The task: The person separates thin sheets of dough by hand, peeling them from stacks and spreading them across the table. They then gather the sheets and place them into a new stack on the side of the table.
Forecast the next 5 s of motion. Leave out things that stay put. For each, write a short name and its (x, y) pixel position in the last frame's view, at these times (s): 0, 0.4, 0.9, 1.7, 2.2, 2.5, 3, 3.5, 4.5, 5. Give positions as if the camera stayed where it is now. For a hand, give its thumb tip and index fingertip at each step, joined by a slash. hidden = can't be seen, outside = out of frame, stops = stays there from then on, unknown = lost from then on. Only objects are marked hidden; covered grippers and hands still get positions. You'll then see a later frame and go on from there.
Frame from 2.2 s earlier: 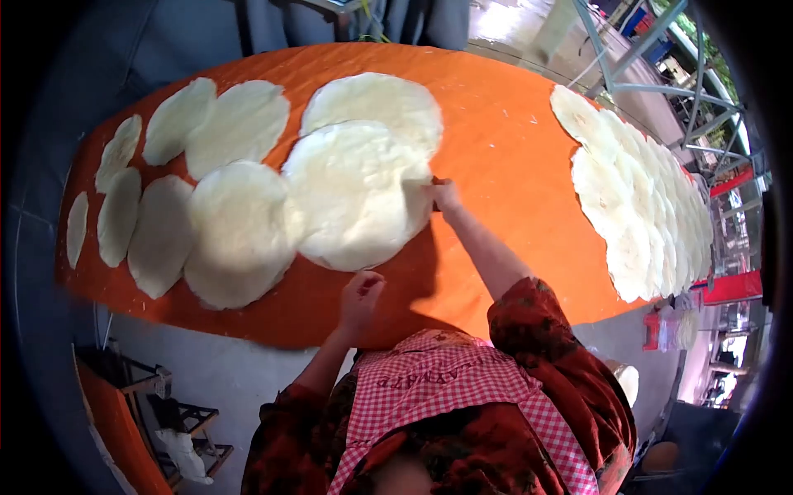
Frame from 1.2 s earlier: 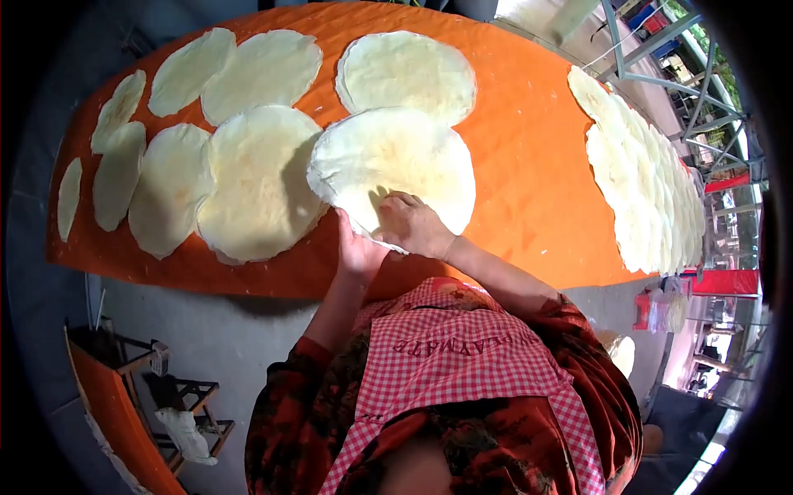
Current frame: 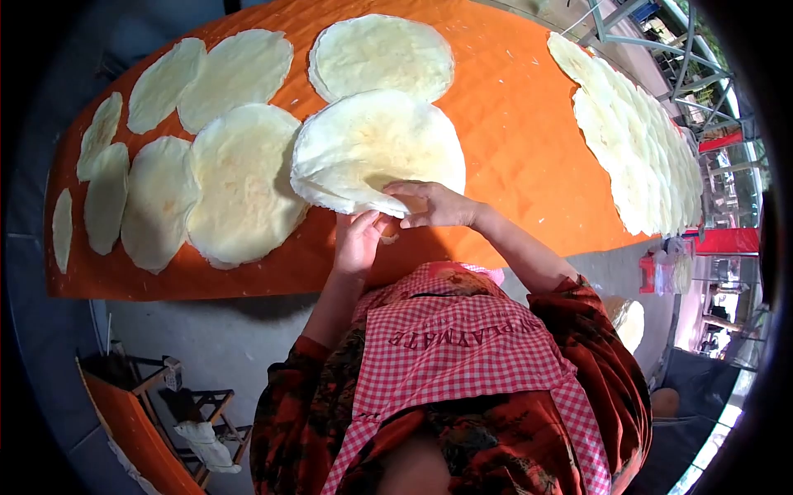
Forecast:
round pale dough sheet stack: (378, 151) (391, 155) (381, 189) (419, 146) (520, 78) stops
round white dough sheet: (378, 148) (398, 147) (533, 155) (505, 176) stops
round pale dough sheet stack: (382, 57) (382, 57) (382, 57) (382, 57) (382, 57) (388, 53) outside (304, 152) (307, 151) (324, 163)
left hand: (374, 212)/(366, 184) (381, 213)/(367, 195) (309, 224)/(305, 211) (357, 190)/(359, 184) (368, 192)/(365, 189) (367, 191)/(364, 188) (356, 190)/(354, 184) (240, 192)/(271, 178) (243, 163)/(264, 164) (289, 187)/(294, 181)
right hand: (403, 224)/(388, 190) (405, 210)/(397, 197) (591, 175)/(589, 180) (443, 132)/(443, 131) (549, 116)/(557, 119) (434, 81)/(434, 87) outside (273, 223)/(287, 181) (284, 221)/(288, 188) (295, 178)/(305, 163)

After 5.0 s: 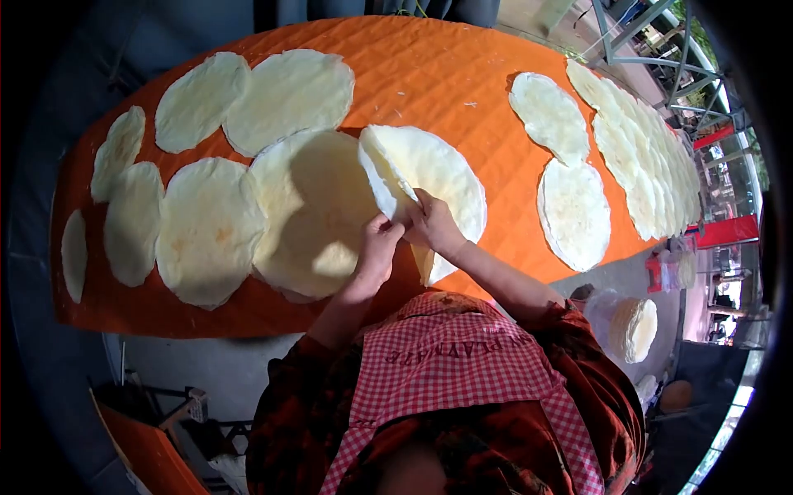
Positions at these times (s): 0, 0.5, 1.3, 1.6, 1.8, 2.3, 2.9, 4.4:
round pale dough sheet stack: (428, 198) (390, 208) (394, 207) (403, 203) (420, 189) (504, 124) stops
round thin dough sheet: (399, 173) (518, 145) (479, 52) (497, 57) stops
round pale dough sheet stack: (310, 213) (310, 213) (310, 213) (310, 213) (310, 213) (310, 213) (317, 212) (328, 230)
left hand: (400, 221)/(403, 215) (332, 244)/(331, 235) (354, 260)/(341, 246) (376, 250)/(364, 236) (394, 223)/(391, 218) (310, 272)/(312, 271) (327, 323)/(328, 321) (254, 265)/(279, 248)
right hand: (406, 212)/(410, 197) (565, 109)/(556, 104) (558, 48)/(555, 48) (500, 135)/(494, 135) (419, 248)/(413, 211) (571, 146)/(575, 137) (380, 211)/(382, 208) (308, 225)/(307, 222)

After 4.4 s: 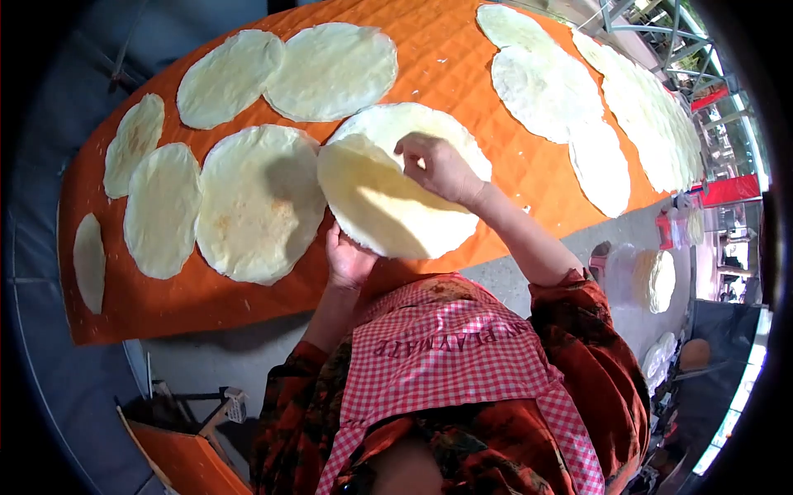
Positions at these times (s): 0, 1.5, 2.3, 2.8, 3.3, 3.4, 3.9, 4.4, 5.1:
round pale dough sheet stack: (404, 181) (396, 205) (398, 186) (400, 210) (405, 209) (407, 208) (415, 205) (412, 205) (346, 215)
round white dough sheet: (396, 192) (422, 121) (408, 168) (551, 191) (574, 165) (569, 172) (543, 159) stops
round thin dough sheet: hidden hidden hidden hidden hidden hidden (397, 224) (415, 203) (480, 132)
left hand: (336, 219)/(360, 199) (342, 231)/(365, 214) (354, 226)/(348, 213) (344, 230)/(346, 224) (334, 244)/(356, 229) (345, 244)/(366, 230) (372, 223)/(380, 213) (364, 221)/(365, 211) (301, 255)/(299, 240)
right hand: (413, 163)/(411, 160) (401, 171)/(393, 164) (416, 181)/(410, 177) (597, 196)/(596, 196) (633, 175)/(635, 170) (611, 177)/(618, 162) (404, 220)/(397, 217) (405, 210)/(403, 206) (502, 66)/(501, 69)

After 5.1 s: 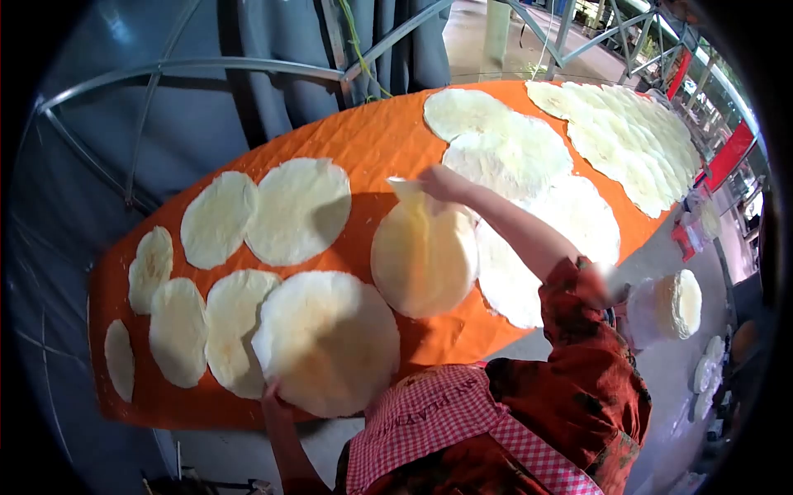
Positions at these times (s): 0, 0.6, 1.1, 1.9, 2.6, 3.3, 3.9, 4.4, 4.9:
round pale dough sheet stack: (327, 342) (329, 335) (327, 335) (321, 326) (384, 184) (422, 169) stops
round thin dough sheet: (424, 251) (405, 141) (382, 122) stops
round cream dough sheet: (297, 210) (297, 210) (297, 210) (297, 210) (297, 210) (297, 212) (251, 189) (309, 312) (411, 260)
left hand: (278, 383)/(278, 370) (304, 397)/(293, 382) (301, 396)/(290, 382) (302, 373)/(289, 361) (294, 358)/(294, 356) (333, 348)/(328, 346) (325, 353)/(319, 344) (269, 361)/(282, 346) (250, 385)/(250, 381)
right hand: (425, 182)/(427, 183) (449, 151)/(447, 156) (439, 153)/(438, 160) (399, 219)/(390, 220) (444, 151)/(442, 144) (344, 214)/(349, 216) (230, 204)/(235, 195) (295, 363)/(295, 359) (480, 227)/(480, 224)

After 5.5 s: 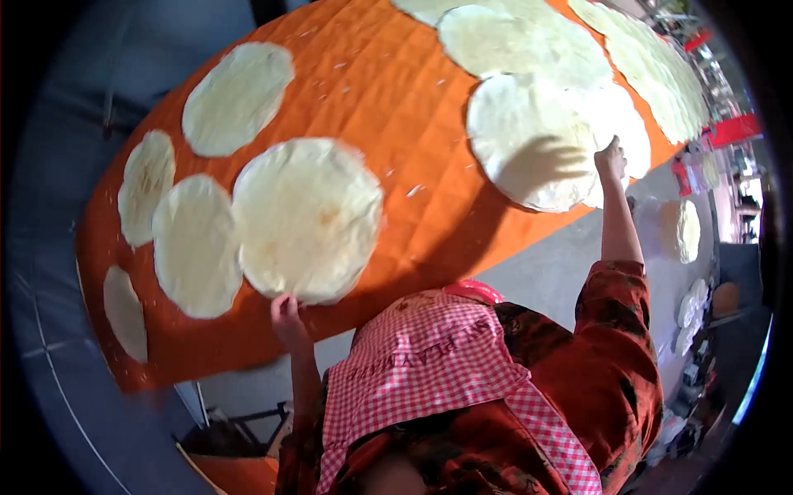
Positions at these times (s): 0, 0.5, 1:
left hand: (292, 299)/(291, 295) (261, 308)/(262, 304) (272, 311)/(273, 307)
right hand: (597, 148)/(605, 135) (439, 206)/(441, 207) (498, 184)/(502, 172)

